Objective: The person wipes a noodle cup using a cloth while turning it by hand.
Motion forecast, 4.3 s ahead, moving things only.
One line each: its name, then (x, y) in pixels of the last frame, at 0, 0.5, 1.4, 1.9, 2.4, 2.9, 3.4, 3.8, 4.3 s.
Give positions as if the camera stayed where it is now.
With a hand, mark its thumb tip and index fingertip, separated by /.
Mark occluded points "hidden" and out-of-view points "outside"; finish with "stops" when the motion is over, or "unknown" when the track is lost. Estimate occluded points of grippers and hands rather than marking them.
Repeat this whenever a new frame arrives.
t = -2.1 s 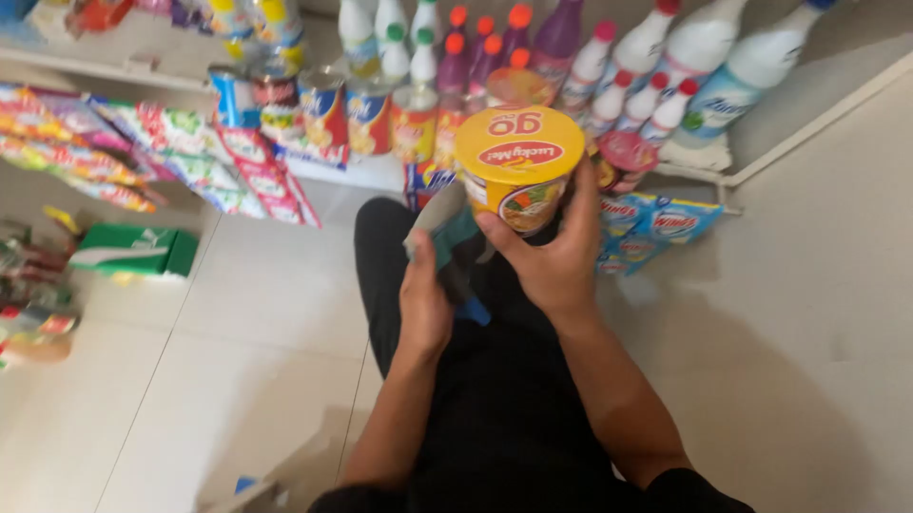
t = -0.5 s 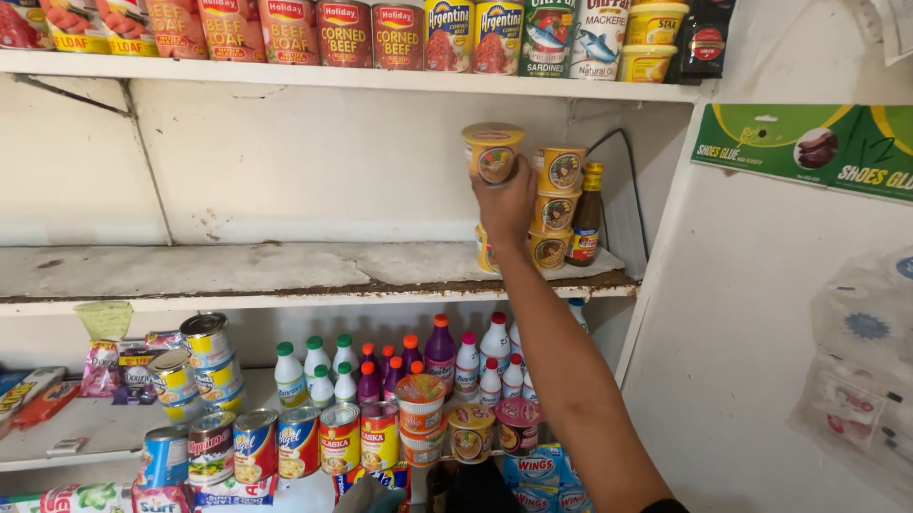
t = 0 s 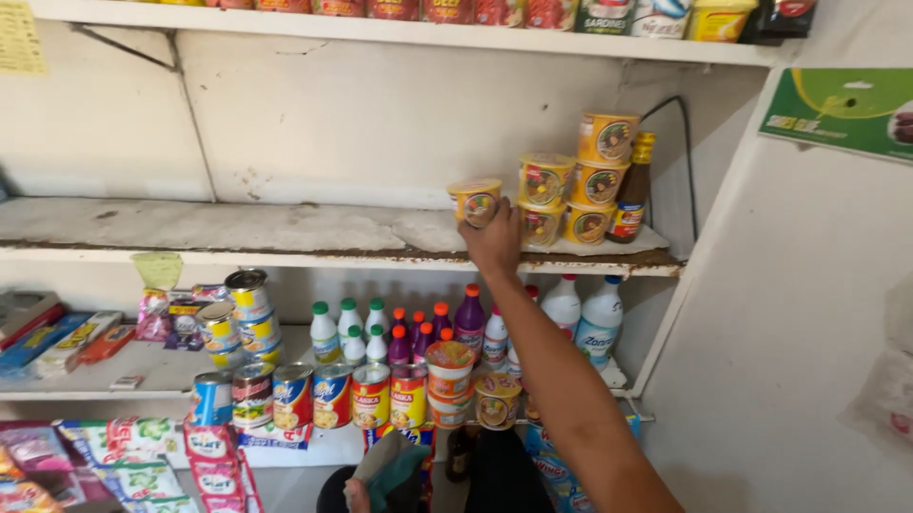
yellow noodle cup: (476, 202) (484, 211) (484, 209) (483, 210) (481, 217) (414, 184) hidden hidden hidden
yellow noodle cup: (496, 400) (496, 400) (496, 400) (496, 400) (496, 400) (448, 361) (418, 348) (422, 375) (435, 379)
grey and blue cloth: hidden hidden (388, 468) (387, 470) (386, 471) (361, 482) (363, 491) outside outside
right hand: (461, 221)/(507, 196) (464, 235)/(511, 219) (462, 229)/(505, 221) (463, 229)/(502, 221) (473, 242)/(497, 219) (419, 366)/(435, 337) (415, 386)/(432, 352) (416, 405)/(431, 367) (416, 410)/(447, 391)

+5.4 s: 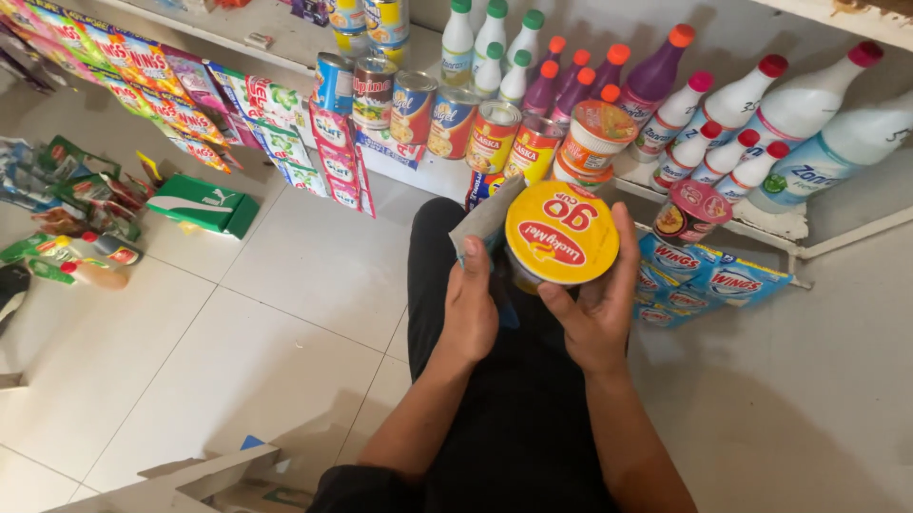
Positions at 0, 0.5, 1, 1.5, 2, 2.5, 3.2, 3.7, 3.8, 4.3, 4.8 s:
yellow noodle cup: (559, 239) (564, 279) (547, 264) (529, 277) (564, 292) (540, 262) (576, 249) (555, 254) (558, 246) (560, 249) (578, 245)
grey and blue cloth: (485, 231) (491, 251) (478, 247) (503, 223) (517, 226) (506, 235) (495, 251) (490, 232) (489, 230) (495, 244) (503, 241)
left hand: (466, 240)/(506, 215) (491, 264)/(531, 240) (477, 264)/(514, 234) (472, 230)/(501, 198) (566, 290)/(554, 223) (521, 254)/(508, 208) (493, 265)/(545, 242) (485, 243)/(533, 232) (484, 245)/(525, 220) (512, 251)/(536, 230) (511, 256)/(540, 233)
right hand: (544, 286)/(618, 209) (552, 327)/(620, 232) (539, 309)/(571, 238) (512, 321)/(563, 223) (536, 274)/(569, 225) (500, 284)/(543, 207) (533, 294)/(608, 239) (537, 303)/(582, 234) (529, 294)/(586, 230) (533, 290)/(588, 231) (547, 287)/(604, 232)

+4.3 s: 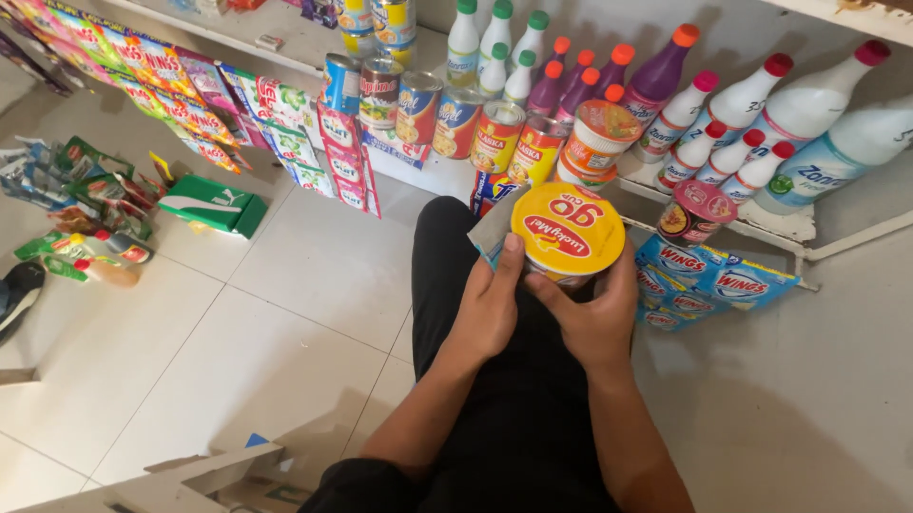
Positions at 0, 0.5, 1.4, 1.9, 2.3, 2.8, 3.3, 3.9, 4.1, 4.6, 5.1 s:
yellow noodle cup: (566, 235) (581, 231) (558, 240) (568, 235) (565, 237) (552, 247) (573, 241) (583, 230) (586, 231) (602, 227) (605, 232)
grey and blue cloth: (494, 228) (500, 225) (480, 218) (485, 219) (482, 219) (477, 220) (495, 224) (499, 227) (502, 226) (512, 232) (512, 229)
left hand: (509, 235)/(537, 215) (507, 241)/(539, 217) (474, 232)/(511, 207) (472, 230)/(513, 209) (466, 231)/(513, 211) (457, 233)/(506, 212) (484, 239)/(522, 210) (495, 239)/(539, 214) (501, 244)/(542, 226) (514, 251)/(542, 219) (512, 244)/(542, 220)
right hand: (530, 276)/(590, 217) (545, 273)/(607, 219) (525, 286)/(580, 216) (538, 277)/(589, 214) (537, 283)/(589, 215) (552, 292)/(596, 209) (550, 289)/(600, 221) (538, 279)/(634, 206) (537, 277)/(638, 209) (549, 266)/(656, 219) (557, 278)/(655, 218)

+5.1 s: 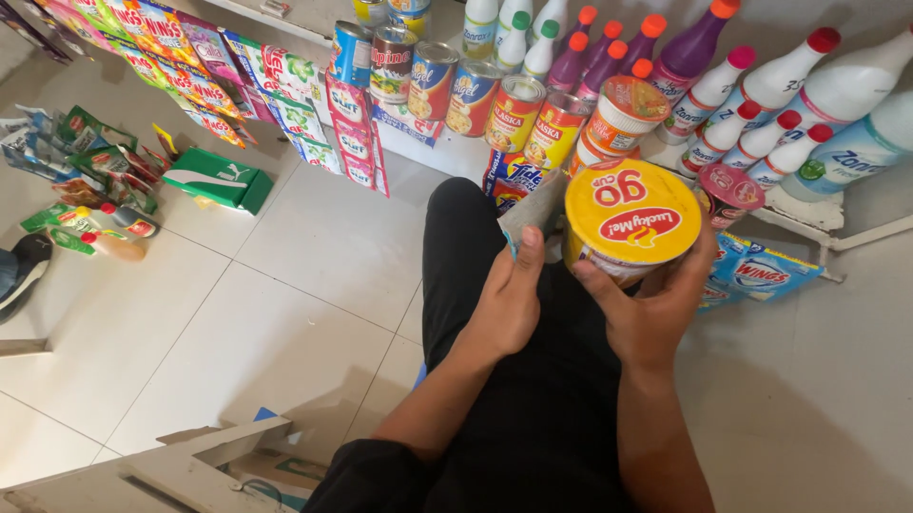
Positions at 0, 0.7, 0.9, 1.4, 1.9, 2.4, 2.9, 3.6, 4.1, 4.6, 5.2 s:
yellow noodle cup: (631, 219) (641, 214) (639, 216) (591, 244) (608, 219) (602, 241) (607, 231) (597, 244) (614, 225) (607, 231) (594, 237)
grey and blue cloth: (531, 214) (546, 221) (541, 221) (511, 214) (519, 214) (519, 216) (522, 216) (513, 216) (523, 215) (519, 215) (510, 211)
left hand: (532, 230)/(563, 204) (548, 242)/(571, 199) (540, 239)/(575, 207) (510, 224)/(562, 207) (516, 225)/(563, 200) (522, 228)/(570, 214) (521, 228)/(561, 198) (517, 227)/(571, 226) (522, 227)/(564, 199) (520, 224)/(569, 211) (511, 218)/(563, 207)
right hand: (577, 267)/(684, 206) (583, 254)/(694, 207) (589, 261)/(686, 206) (590, 294)/(634, 205) (582, 268)/(673, 203) (585, 294)/(653, 213) (579, 275)/(646, 203) (594, 299)/(651, 200) (585, 271)/(663, 198) (585, 283)/(651, 206) (578, 289)/(632, 216)

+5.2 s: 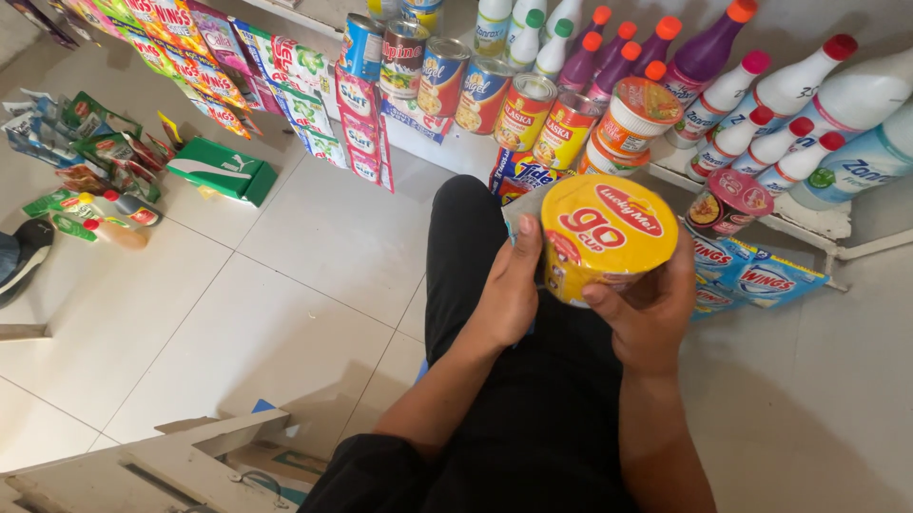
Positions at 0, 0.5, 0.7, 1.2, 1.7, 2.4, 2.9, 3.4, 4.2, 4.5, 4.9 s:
yellow noodle cup: (606, 238) (621, 224) (623, 226) (613, 235) (623, 226) (614, 228) (624, 230) (606, 236) (601, 232) (618, 223) (635, 216)
grey and blue cloth: (522, 209) (530, 209) (532, 211) (524, 213) (536, 213) (526, 212) (532, 211) (522, 209) (517, 212) (531, 212) (547, 213)
left hand: (523, 216)/(575, 207) (527, 222)/(570, 197) (529, 224)/(565, 183) (532, 225)/(580, 208) (542, 226)/(586, 214) (532, 225)/(562, 183) (531, 224)/(563, 185) (519, 219)/(565, 206) (521, 221)/(561, 192) (536, 228)/(566, 185) (566, 234)/(579, 186)
right hand: (590, 290)/(645, 217) (576, 277)/(680, 215) (584, 280)/(686, 216) (575, 293)/(677, 219) (573, 276)/(689, 223) (572, 283)/(675, 215) (591, 281)/(685, 215) (582, 297)/(660, 204) (557, 295)/(640, 204) (569, 279)/(651, 208) (588, 264)/(677, 205)

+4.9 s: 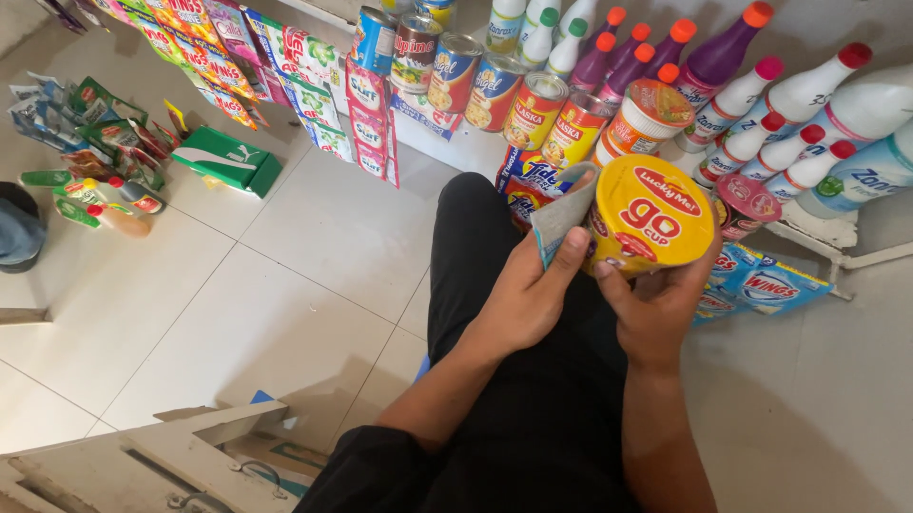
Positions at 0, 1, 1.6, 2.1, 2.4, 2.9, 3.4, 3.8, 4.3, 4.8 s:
yellow noodle cup: (649, 217) (639, 224) (633, 227) (629, 227) (629, 226) (616, 238) (621, 237) (617, 232) (619, 234) (625, 237)
grey and blue cloth: (562, 211) (548, 215) (548, 212) (543, 208) stops
left hand: (582, 232)/(594, 185) (563, 227)/(593, 220) (565, 226)/(592, 206) (556, 223)/(577, 193) (556, 223)/(574, 189) (546, 219)/(575, 199) (555, 224)/(586, 202) (544, 219)/(581, 201) stops
right hand: (600, 264)/(692, 207) (593, 273)/(692, 209) (594, 272)/(672, 206) (590, 275)/(672, 206) (589, 271)/(675, 197) (586, 291)/(658, 201) (588, 289)/(666, 205) (584, 282)/(653, 204) (576, 285)/(658, 202) (604, 284)/(661, 209)

